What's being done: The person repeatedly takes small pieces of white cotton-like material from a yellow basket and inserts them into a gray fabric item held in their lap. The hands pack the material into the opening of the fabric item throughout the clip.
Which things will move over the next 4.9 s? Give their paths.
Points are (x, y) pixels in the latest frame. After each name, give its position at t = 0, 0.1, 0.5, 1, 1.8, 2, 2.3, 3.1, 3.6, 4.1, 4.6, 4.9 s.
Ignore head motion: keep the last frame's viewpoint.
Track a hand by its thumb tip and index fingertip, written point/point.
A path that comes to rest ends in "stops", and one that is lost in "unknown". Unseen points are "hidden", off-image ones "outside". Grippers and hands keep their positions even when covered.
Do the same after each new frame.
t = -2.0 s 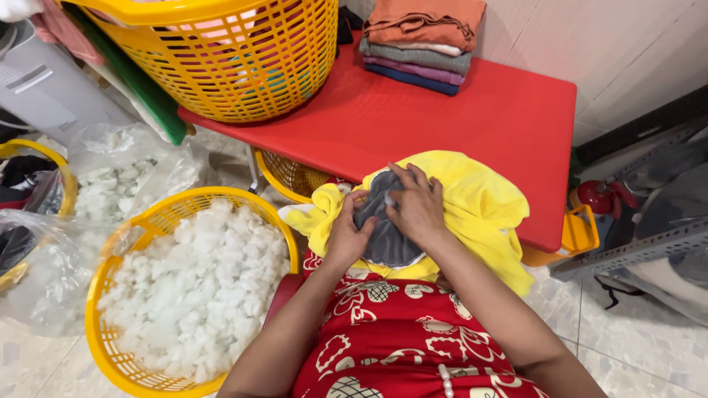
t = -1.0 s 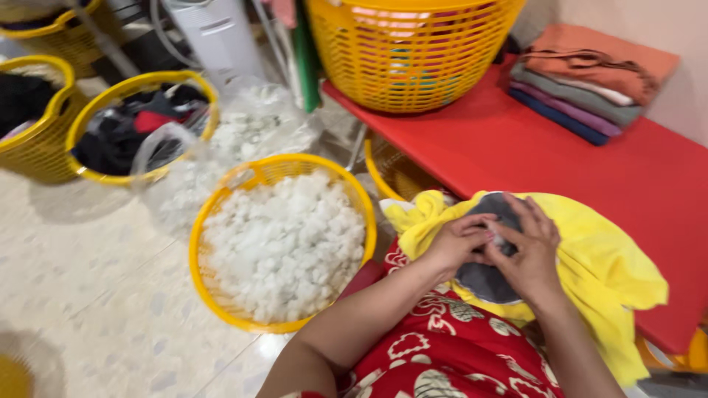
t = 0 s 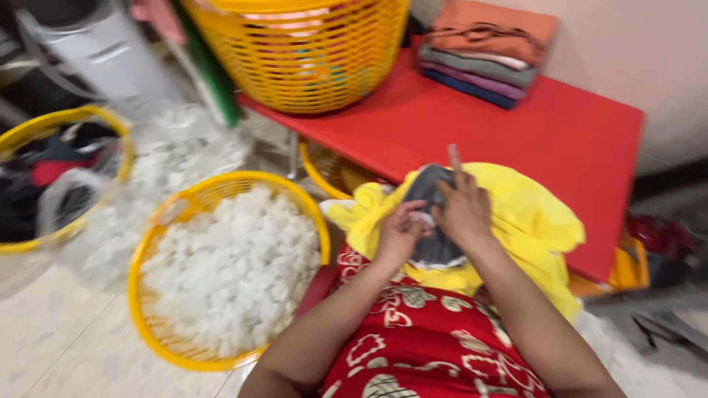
yellow and gray plush cover: (465, 223) (460, 223) (459, 224) (469, 225) (458, 223) (460, 217) (460, 214) (454, 228) (453, 227) (449, 230) (453, 229) (456, 228)
tuft of white stuffing: (421, 220) (422, 217) (429, 213) (420, 212) (275, 231) hidden hidden hidden hidden hidden hidden hidden
tuft of white stuffing: hidden hidden hidden hidden hidden hidden hidden (430, 206) (423, 208) (416, 217) (423, 213) (413, 208)
left hand: (421, 221)/(424, 204) (422, 221)/(424, 204) (416, 218)/(420, 205) (425, 219)/(426, 208) (274, 239)/(278, 229) (281, 276)/(281, 264) (300, 296)/(292, 288) (424, 225)/(420, 200) (427, 214)/(424, 207) (414, 221)/(411, 213) (412, 217)/(407, 218) (396, 211)/(392, 210)
right hand: (438, 209)/(441, 189) (438, 206)/(443, 185) (437, 223)/(434, 213) (434, 234)/(435, 205) (434, 228)/(427, 212) (443, 223)/(435, 210) (444, 221)/(436, 206) (440, 229)/(453, 194) (442, 227)/(453, 194) (423, 237)/(428, 198) (430, 229)/(431, 203) (444, 222)/(442, 211)

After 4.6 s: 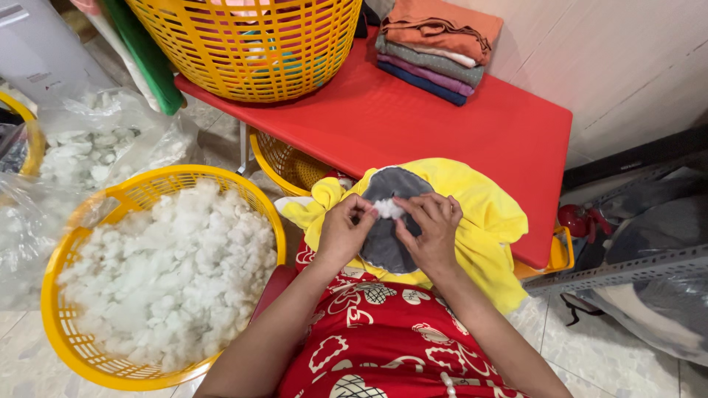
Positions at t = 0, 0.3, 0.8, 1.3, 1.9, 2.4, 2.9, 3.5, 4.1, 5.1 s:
tuft of white stuffing: (387, 208) (377, 203) (372, 210) (383, 212) (369, 210) (358, 202) (373, 219) (253, 228) hidden hidden
left hand: (377, 213)/(371, 213) (360, 206)/(355, 206) (360, 212)/(354, 209) (373, 212)/(384, 196) (364, 210)/(365, 204) (353, 202)/(359, 189) (378, 220)/(384, 211) (261, 227)/(262, 221) (259, 311)/(251, 292) (390, 232)/(384, 219)
right hand: (394, 224)/(395, 198) (407, 217)/(406, 206) (385, 225)/(383, 210) (395, 220)/(392, 201) (397, 218)/(396, 192) (401, 216)/(396, 203) (395, 226)/(394, 199) (400, 225)/(396, 202) (407, 223)/(401, 202) (406, 224)/(404, 212)

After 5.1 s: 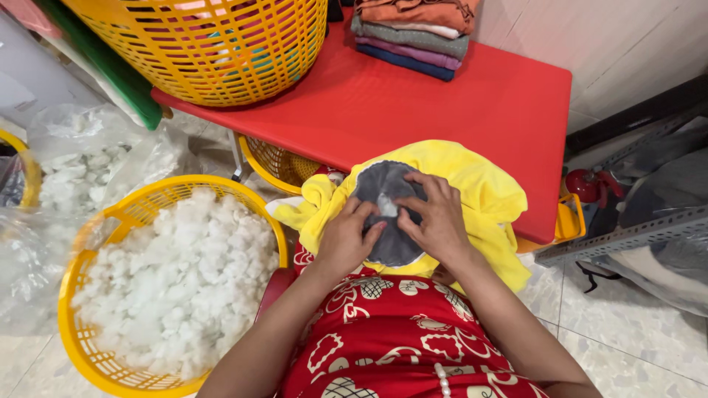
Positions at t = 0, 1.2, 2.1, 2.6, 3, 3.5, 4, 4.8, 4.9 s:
tuft of white stuffing: (386, 206) (386, 207) (383, 201) (376, 198) (380, 201) (333, 185) (341, 193) (356, 215) (357, 215)
left hand: (385, 227)/(378, 213) (369, 216)/(369, 187) (383, 208)/(377, 204) (367, 196)/(365, 192) (379, 208)/(377, 197) (334, 184)/(334, 177) (344, 192)/(347, 177) (363, 212)/(372, 199) (364, 214)/(372, 201)
right hand: (401, 216)/(398, 204) (396, 216)/(393, 205) (394, 215)/(396, 196) (387, 220)/(390, 196) (385, 214)/(389, 208) (408, 198)/(409, 194) (393, 205)/(389, 184) (409, 192)/(410, 190) (421, 184)/(420, 181)

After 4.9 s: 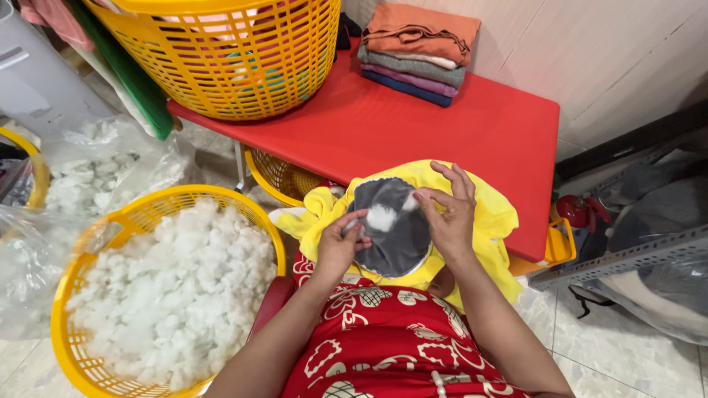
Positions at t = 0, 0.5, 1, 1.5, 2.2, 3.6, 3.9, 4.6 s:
left hand: (360, 226)/(367, 214) (372, 217)/(378, 204) (363, 233)/(372, 219) (369, 221)/(371, 206) (356, 226)/(353, 217) (358, 222)/(354, 231) (360, 222)/(356, 232) (367, 218)/(363, 198)
right hand: (416, 198)/(415, 194) (380, 231)/(378, 212) (386, 231)/(389, 221) (372, 234)/(374, 222) (372, 243)/(372, 216) (376, 236)/(371, 220) (392, 212)/(392, 209) (379, 220)/(379, 201)

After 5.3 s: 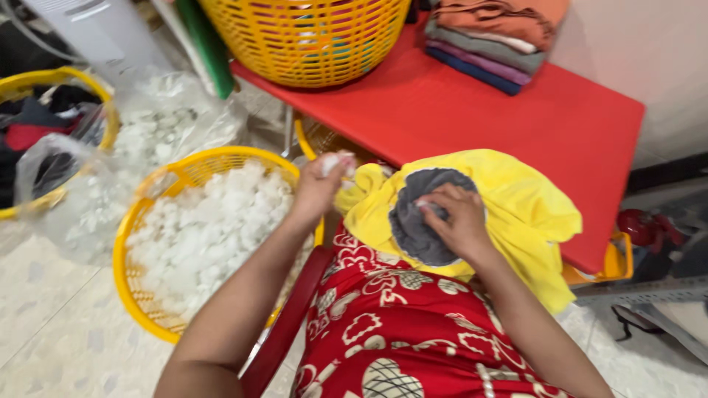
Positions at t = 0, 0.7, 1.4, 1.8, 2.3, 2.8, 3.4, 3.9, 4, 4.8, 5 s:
tuft of white stuffing: hidden (437, 202) (433, 202) (423, 202) (463, 182) (428, 197) (442, 189) (419, 195) (405, 189) (388, 195) (401, 187)
left hand: (344, 165)/(349, 162) (292, 258)/(279, 238) (322, 203)/(318, 191) (424, 225)/(404, 169) (425, 212)/(403, 168) (423, 216)/(419, 190) (422, 202)/(413, 178) (418, 198)/(427, 191) (409, 194)/(414, 185) (397, 200)/(398, 187) (406, 192)/(411, 179)
right hand: (422, 213)/(421, 205) (443, 215)/(440, 195) (447, 203)/(448, 182) (427, 213)/(427, 199) (468, 184)/(464, 177) (430, 209)/(431, 196) (444, 194)/(443, 185) (424, 208)/(427, 188) (429, 212)/(430, 184) (461, 188)/(460, 181) (463, 187)/(463, 176)

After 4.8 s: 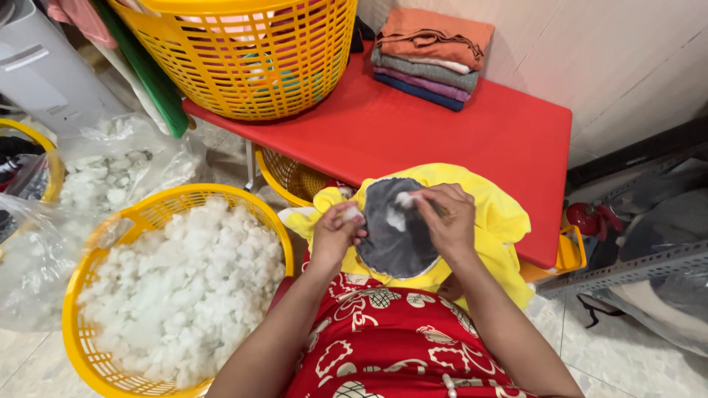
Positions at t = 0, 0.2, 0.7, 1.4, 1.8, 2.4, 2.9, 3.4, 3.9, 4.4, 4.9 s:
tuft of white stuffing: (351, 214) (360, 206) (270, 219) hidden hidden hidden hidden hidden hidden hidden hidden
tuft of white stuffing: hidden hidden hidden hidden (397, 213) (384, 230) (382, 220) (386, 217) (387, 219) (384, 223) (391, 217)
left hand: (360, 218)/(360, 206) (365, 210)/(369, 197) (279, 222)/(275, 205) (271, 324)/(259, 305) (240, 295)/(232, 291) (371, 223)/(374, 225) (359, 220)/(361, 219) (364, 221)/(365, 224) (378, 227)/(375, 210) (377, 234)/(377, 212) (383, 227)/(379, 201)
right hand: (415, 199)/(413, 193) (415, 199)/(414, 188) (397, 220)/(388, 199) (413, 203)/(406, 189) (416, 218)/(407, 206) (380, 246)/(379, 219) (387, 238)/(386, 214) (402, 215)/(400, 213) (398, 230)/(394, 213) (393, 225)/(391, 220) (412, 214)/(405, 202)

